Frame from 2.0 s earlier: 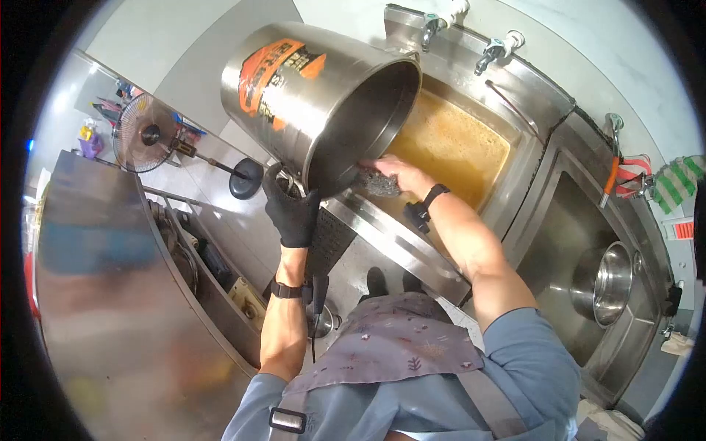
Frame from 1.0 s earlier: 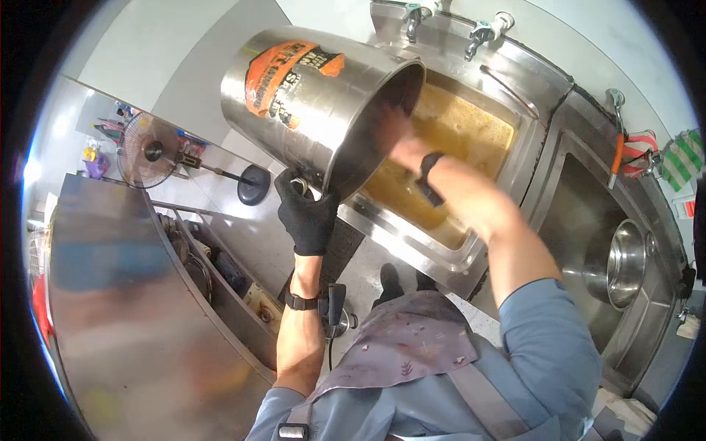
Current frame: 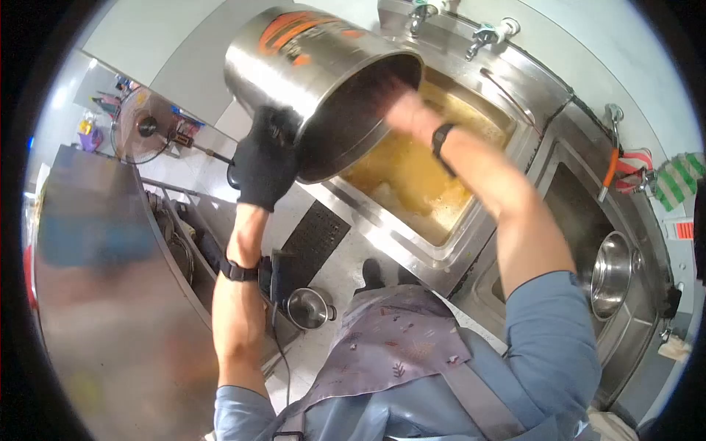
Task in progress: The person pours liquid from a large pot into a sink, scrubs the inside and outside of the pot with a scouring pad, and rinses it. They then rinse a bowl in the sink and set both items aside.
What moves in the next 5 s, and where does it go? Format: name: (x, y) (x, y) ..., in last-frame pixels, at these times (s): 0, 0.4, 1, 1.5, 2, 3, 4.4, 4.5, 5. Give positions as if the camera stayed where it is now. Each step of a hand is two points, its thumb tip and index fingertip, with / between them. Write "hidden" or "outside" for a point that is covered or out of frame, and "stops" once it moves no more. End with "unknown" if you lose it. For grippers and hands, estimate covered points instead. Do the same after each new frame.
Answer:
large steel stockpot with orange label: (322, 90) (343, 83) (328, 83) (327, 94) (306, 97) (306, 96) (274, 104) stops
left hand: (294, 133)/(277, 119) (304, 112)/(292, 101) (290, 138)/(276, 122) (294, 138)/(280, 130) (290, 142)/(273, 136) (292, 128)/(279, 117) (251, 108)/(238, 58) (258, 100)/(251, 50) (281, 66)/(286, 25)
right hand: (381, 109)/(366, 96) (331, 148)/(327, 141) (290, 107)/(284, 100) (291, 123)/(287, 113) (321, 161)/(321, 151) (361, 95)/(352, 78) (335, 143)/(337, 133) (346, 108)/(349, 101) (335, 69)/(320, 56)

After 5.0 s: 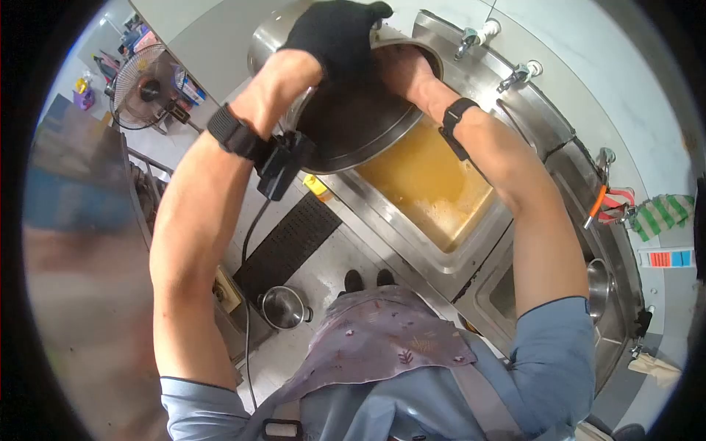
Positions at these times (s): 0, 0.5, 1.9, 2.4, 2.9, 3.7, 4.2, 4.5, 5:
large steel stockpot with orange label: (344, 84) (352, 77) (357, 76) (391, 73) (430, 100) (402, 99) (405, 99) (394, 98) (353, 98)
steel wool scouring pad: hidden hidden (391, 132) (437, 166) (471, 194) (466, 149) (475, 143) (452, 137) (333, 113)
left hand: (371, 48)/(387, 13) (369, 51)/(387, 11) (395, 64)/(390, 36) (443, 128)/(438, 95) (458, 184)/(452, 163) (343, 149)/(318, 129) (345, 161)/(325, 150) (335, 154)/(319, 147) (394, 173)/(375, 129)
right hand: (388, 70)/(376, 54) (332, 92)/(329, 83) (394, 148)/(383, 132) (447, 187)/(447, 185) (465, 186)/(468, 184) (478, 133)/(480, 132) (491, 121)/(488, 116) (460, 99)/(459, 100) (339, 75)/(347, 73)

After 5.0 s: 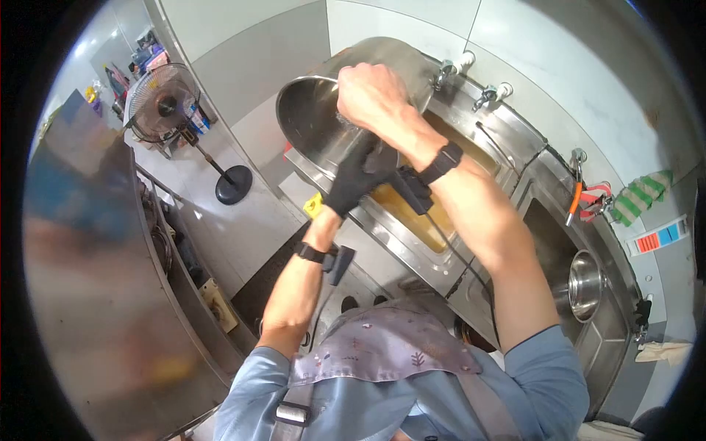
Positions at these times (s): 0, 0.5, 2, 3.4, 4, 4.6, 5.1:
large steel stockpot with orange label: (359, 110) (376, 121) (379, 116) (406, 137) (419, 134) (422, 133) (407, 123)
steel wool scouring pad: (345, 118) (342, 91) (446, 188) (450, 131) (439, 124) (422, 114) (414, 90)
left hand: (389, 170)/(373, 138) (382, 122)/(376, 126) (316, 112)/(318, 116) (356, 173)/(354, 172) (382, 161)/(389, 148) (394, 128)/(383, 127) (388, 147)/(387, 141)
right hand: (351, 91)/(355, 91) (352, 63)/(348, 64) (436, 174)/(438, 176) (450, 132)/(456, 128) (406, 117)/(414, 101) (415, 115)/(422, 101) (409, 90)/(415, 84)

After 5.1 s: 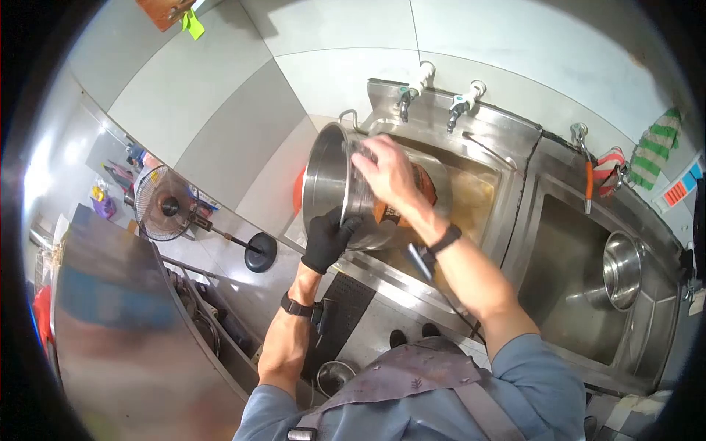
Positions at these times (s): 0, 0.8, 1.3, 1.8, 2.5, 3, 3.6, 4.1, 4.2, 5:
large steel stockpot with orange label: (373, 187) (396, 196) (393, 201) (396, 200) (393, 193) (388, 193) (389, 194) (403, 204) (401, 204) (377, 199)
steel wool scouring pad: (363, 153) (439, 162) (443, 188) (452, 237) (419, 200) (416, 194) (450, 183) (473, 175) (477, 174) hidden
left hand: (360, 222)/(358, 213) (350, 199)/(343, 208) (354, 189)/(347, 202) (360, 187)/(351, 200) (374, 183)/(370, 182) (377, 185)/(373, 183) (365, 190)/(361, 191) (346, 191)/(339, 205) (348, 192)/(339, 206) (343, 199)/(343, 201)
right hand: (357, 156)/(363, 145) (441, 156)/(448, 153) (439, 190)/(447, 181) (461, 208)/(461, 211) (407, 211)/(421, 198) (411, 198)/(424, 189) (458, 197)/(466, 198) (471, 185)/(471, 187) (471, 176)/(481, 174) (349, 202)/(346, 183)

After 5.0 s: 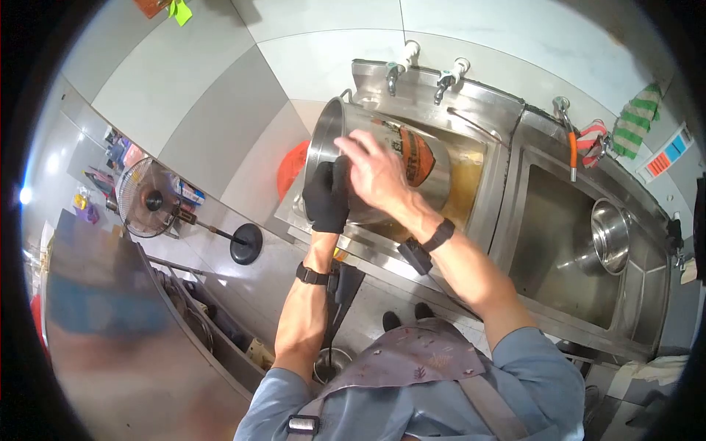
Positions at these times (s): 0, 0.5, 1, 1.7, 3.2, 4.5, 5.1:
large steel stockpot with orange label: (375, 163) (365, 162) (373, 157) (388, 164) (391, 161) (386, 156) (382, 153)
left hand: (342, 164)/(340, 168) (355, 184)/(345, 180) (368, 179)/(360, 172) (357, 186)/(357, 179) (361, 187)/(357, 186) (365, 179)/(365, 174) (363, 175)/(361, 170)
right hand: (349, 165)/(346, 146) (369, 128)/(371, 120) (390, 145)/(391, 139) (415, 132)/(418, 130) (457, 163)/(459, 159) (385, 175)/(382, 165) (385, 171)/(383, 161)

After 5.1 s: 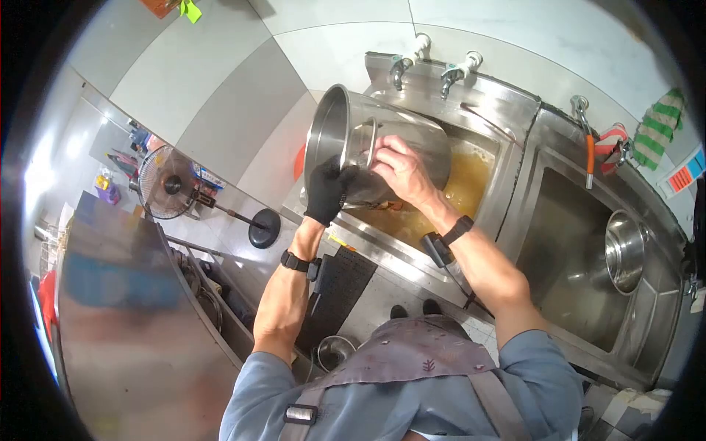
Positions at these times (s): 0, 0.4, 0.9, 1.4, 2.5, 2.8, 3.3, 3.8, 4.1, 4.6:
steel wool scouring pad: hidden (402, 148) (395, 179) hidden hidden hidden hidden (380, 124) hidden hidden
left hand: (356, 170)/(355, 165) (360, 167)/(354, 169) (363, 197)/(363, 192) (353, 192)/(363, 178) (351, 196)/(355, 188) (368, 164)/(368, 161) (376, 172)/(371, 171) (382, 191)/(381, 185) (368, 203)/(367, 199) (354, 207)/(350, 200)
right hand: (375, 167)/(372, 157) (399, 152)/(402, 140) (391, 192)/(386, 183) (385, 186)/(383, 182) (393, 133)/(396, 126) (401, 144)/(405, 137) (461, 163)/(463, 164) (379, 122)/(383, 117) (423, 120)/(426, 123) (409, 117)/(411, 117)

